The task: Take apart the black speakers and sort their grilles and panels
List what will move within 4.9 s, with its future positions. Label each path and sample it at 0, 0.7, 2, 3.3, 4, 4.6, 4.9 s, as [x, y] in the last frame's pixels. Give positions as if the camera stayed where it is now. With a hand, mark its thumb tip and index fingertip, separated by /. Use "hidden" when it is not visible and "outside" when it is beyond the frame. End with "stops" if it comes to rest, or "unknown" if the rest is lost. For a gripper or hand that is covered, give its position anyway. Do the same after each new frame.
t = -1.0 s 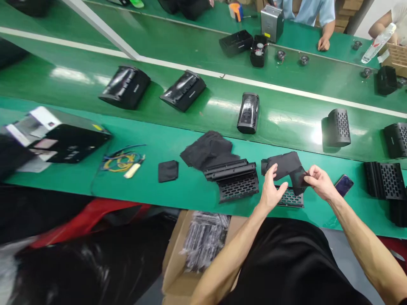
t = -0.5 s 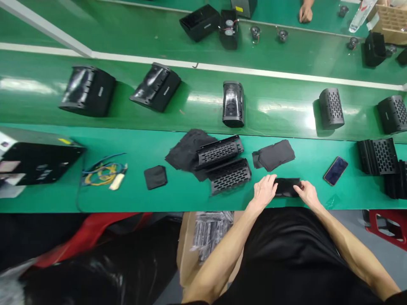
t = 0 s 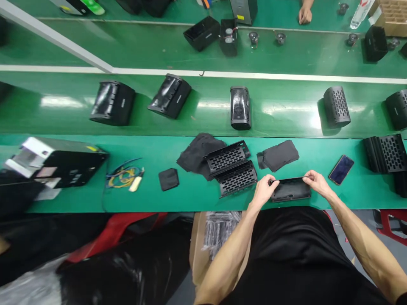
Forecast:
black speaker body: [240, 108] [240, 108] [240, 108] [240, 108] [240, 108] [240, 108] [262, 102]
black perforated grille: [291, 190] [296, 194] [296, 193] [296, 192] [293, 183] [272, 173] [245, 155]
black mesh cloth sheet: [291, 189] [296, 194] [296, 194] [296, 193] [293, 185] [273, 175] [248, 157]
left hand: [277, 181]/[276, 182] [276, 195]/[277, 174] [273, 187]/[274, 171] unknown
right hand: [303, 178]/[305, 180] [314, 185]/[313, 180] [316, 181]/[314, 181] [317, 179]/[314, 177] [313, 170]/[312, 176] [277, 129]/[282, 134] unknown

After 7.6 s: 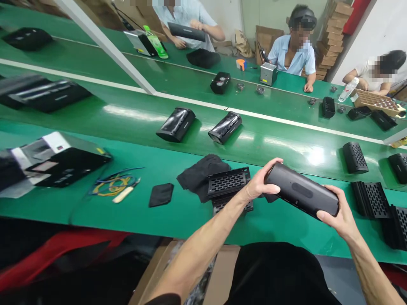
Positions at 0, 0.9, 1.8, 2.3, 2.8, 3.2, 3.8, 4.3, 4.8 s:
black speaker body: [302, 191] [303, 209] [303, 191] [318, 152] [329, 155] stops
black perforated grille: [299, 203] [303, 218] [305, 190] [319, 152] [330, 155] stops
black perforated grille: [230, 204] [230, 204] [230, 204] [230, 204] [234, 210] [260, 227] [289, 223] [288, 224] [286, 225]
black mesh cloth sheet: hidden [280, 181] [280, 181] [280, 181] [278, 185] [297, 187] [293, 214] [292, 220] [290, 221]
left hand: [276, 191]/[281, 161] [280, 213]/[278, 189] [273, 188]/[271, 184] [245, 211]/[244, 216] [223, 210]/[211, 220] [243, 220]/[237, 221] [282, 215]/[283, 213] [277, 221]/[277, 216] [274, 211]/[274, 212]
right hand: [321, 212]/[329, 185] [316, 232]/[321, 204] [315, 201]/[314, 197] [327, 162]/[330, 168] [273, 191]/[276, 193] [310, 192]/[309, 197] [303, 220]/[298, 216] [297, 224]/[300, 229] [301, 220]/[303, 221]

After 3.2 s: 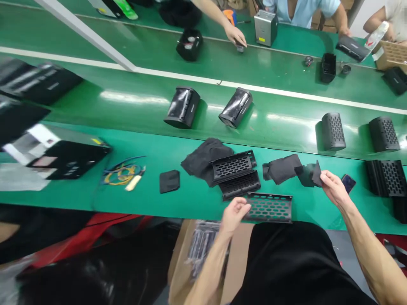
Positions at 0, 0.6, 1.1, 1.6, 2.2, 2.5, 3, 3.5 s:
black perforated grille: [268, 208] [298, 205] [296, 203] [294, 204] [302, 204] stops
black mesh cloth sheet: [308, 175] [304, 203] [301, 203] [299, 204] [315, 205] [315, 204] [312, 202] [312, 201]
left hand: [251, 204]/[245, 204] [290, 198]/[291, 194] [285, 201]/[284, 196] [282, 192]/[281, 192] [286, 194]/[281, 187] [284, 192]/[280, 187] stops
right hand: [320, 175]/[319, 179] [312, 202]/[307, 198] [305, 202]/[307, 206] [309, 199]/[311, 200] [321, 198]/[322, 194] [321, 197]/[321, 194] [319, 198]/[319, 194] [319, 194]/[319, 193]

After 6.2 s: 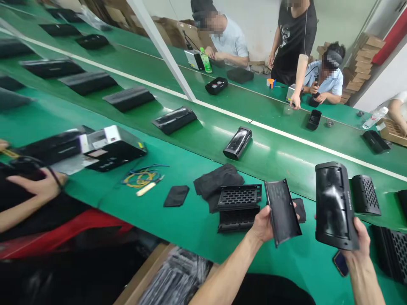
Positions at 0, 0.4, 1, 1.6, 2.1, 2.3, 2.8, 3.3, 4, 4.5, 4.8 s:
black speaker body: [335, 206] [317, 242] [296, 241] [321, 232] [337, 245] [351, 237] [323, 251] [317, 264] [311, 250] [323, 191] [336, 181]
black perforated grille: [282, 212] [293, 238] [285, 239] [306, 249] [329, 260] [335, 254] [316, 266] [310, 275] [309, 252] [325, 192] [338, 182]
left hand: [267, 206]/[291, 199] [293, 231]/[310, 215] [292, 228]/[306, 210] [296, 211]/[295, 180] [294, 215]/[303, 195] [304, 221]/[314, 213] [296, 243]/[293, 209] [292, 235]/[290, 223] [294, 227]/[289, 222] [262, 210]/[257, 226] unknown
right hand: [354, 214]/[329, 196] [323, 244]/[338, 201] [309, 240]/[321, 200] [326, 254]/[347, 227] [345, 279]/[377, 229] [321, 256]/[349, 217] [327, 274]/[340, 230] [330, 268]/[327, 255] [324, 273]/[316, 256] [334, 206]/[328, 208] [342, 191]/[339, 197]

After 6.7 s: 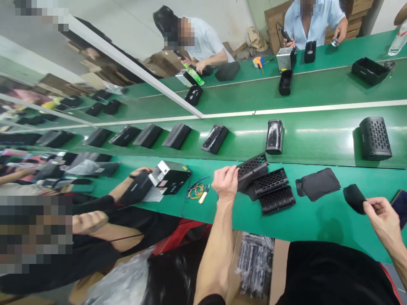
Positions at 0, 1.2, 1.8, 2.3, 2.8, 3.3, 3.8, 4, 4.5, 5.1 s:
black perforated grille: [252, 168] [341, 215] [335, 221] [344, 221] [347, 223] [350, 225] [349, 225] [350, 224] [350, 223] [350, 221]
black mesh cloth sheet: [355, 198] [344, 224] [337, 221] [349, 221] [354, 225] [357, 226] [356, 226] [356, 225] [356, 223] [357, 221]
left hand: [238, 169]/[237, 168] [327, 211]/[327, 214] [319, 210]/[318, 208] [328, 209]/[322, 205] [329, 209]/[324, 207] [329, 210]/[325, 207] [327, 215]/[325, 207] [327, 215]/[326, 206] [324, 218]/[325, 205] [325, 215]/[325, 203]
right hand: [362, 202]/[367, 204] [347, 224]/[353, 227] [350, 215]/[354, 210] [362, 217]/[362, 209] [368, 222]/[365, 212] [371, 215]/[366, 211] [371, 216]/[367, 210] [373, 217]/[369, 210] [378, 217]/[374, 213] [377, 217]/[370, 213]

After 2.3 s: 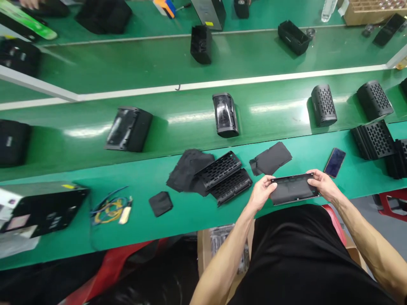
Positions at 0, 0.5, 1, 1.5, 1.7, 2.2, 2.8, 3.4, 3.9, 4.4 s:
black speaker body: [225, 115] [225, 115] [225, 115] [225, 115] [225, 115] [225, 115] [225, 115] [225, 115] [225, 115] [252, 110]
black perforated grille: [294, 189] [295, 190] [297, 191] [296, 191] [297, 191] [297, 190] [297, 188] [293, 185] [261, 187] [218, 185]
black mesh cloth sheet: [294, 189] [295, 191] [297, 192] [296, 192] [297, 191] [297, 190] [297, 189] [293, 186] [261, 187] [218, 185]
left hand: [278, 183]/[274, 181] [278, 184]/[276, 182] [277, 185]/[276, 182] [276, 189]/[276, 182] [275, 190]/[276, 182] [274, 193]/[275, 181] [274, 190]/[275, 179] [265, 186]/[271, 179] [251, 169]/[275, 181] [194, 182]/[227, 164]
right hand: [306, 181]/[307, 174] [310, 184]/[309, 176] [312, 178]/[310, 175] [312, 178]/[310, 174] [313, 179]/[311, 174] [316, 178]/[315, 175] [315, 178]/[312, 176] [312, 173]/[309, 175] [268, 145]/[271, 145] [242, 106]/[249, 109]

